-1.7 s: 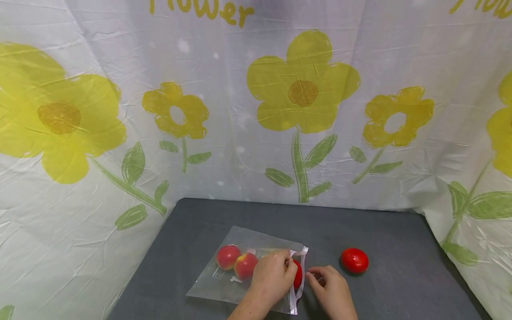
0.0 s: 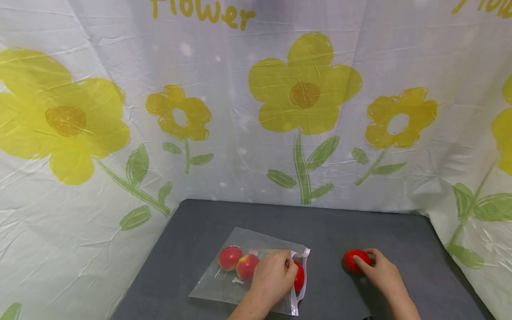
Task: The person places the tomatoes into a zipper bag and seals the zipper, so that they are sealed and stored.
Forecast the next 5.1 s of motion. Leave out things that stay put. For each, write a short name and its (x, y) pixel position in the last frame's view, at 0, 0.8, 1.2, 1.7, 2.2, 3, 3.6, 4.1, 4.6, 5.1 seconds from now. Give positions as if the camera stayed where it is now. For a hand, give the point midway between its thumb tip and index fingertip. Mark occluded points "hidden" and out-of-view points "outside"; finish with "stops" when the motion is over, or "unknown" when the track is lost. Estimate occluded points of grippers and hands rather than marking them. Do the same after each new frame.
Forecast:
red and yellow tomato: (357, 261) (355, 260) (345, 264) (330, 273) (315, 282) (299, 282) (293, 287) (290, 289) hidden hidden
right hand: (354, 253) (352, 254) (341, 261) (326, 272) (310, 281) (294, 280) (294, 281) (297, 282) (312, 259) (300, 256)

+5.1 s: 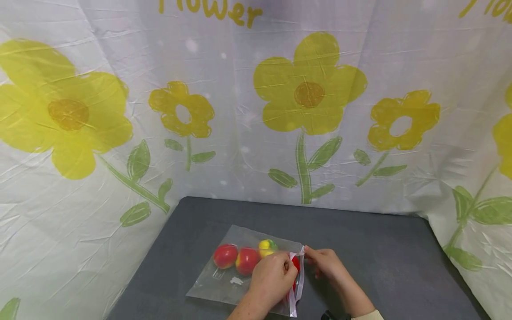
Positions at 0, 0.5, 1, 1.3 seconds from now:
clear zipper bag: (247, 269) (248, 271) (258, 273) (260, 272)
left hand: (285, 268) (285, 273) (280, 233) (287, 235)

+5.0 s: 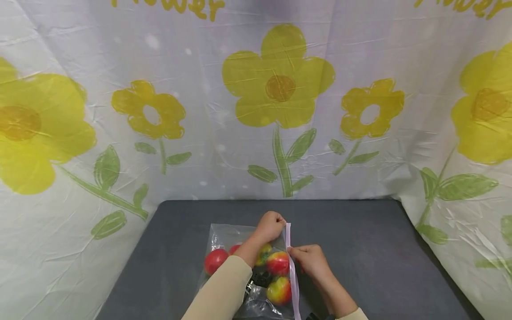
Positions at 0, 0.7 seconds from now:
left hand: (280, 224) (276, 214)
right hand: (285, 255) (278, 238)

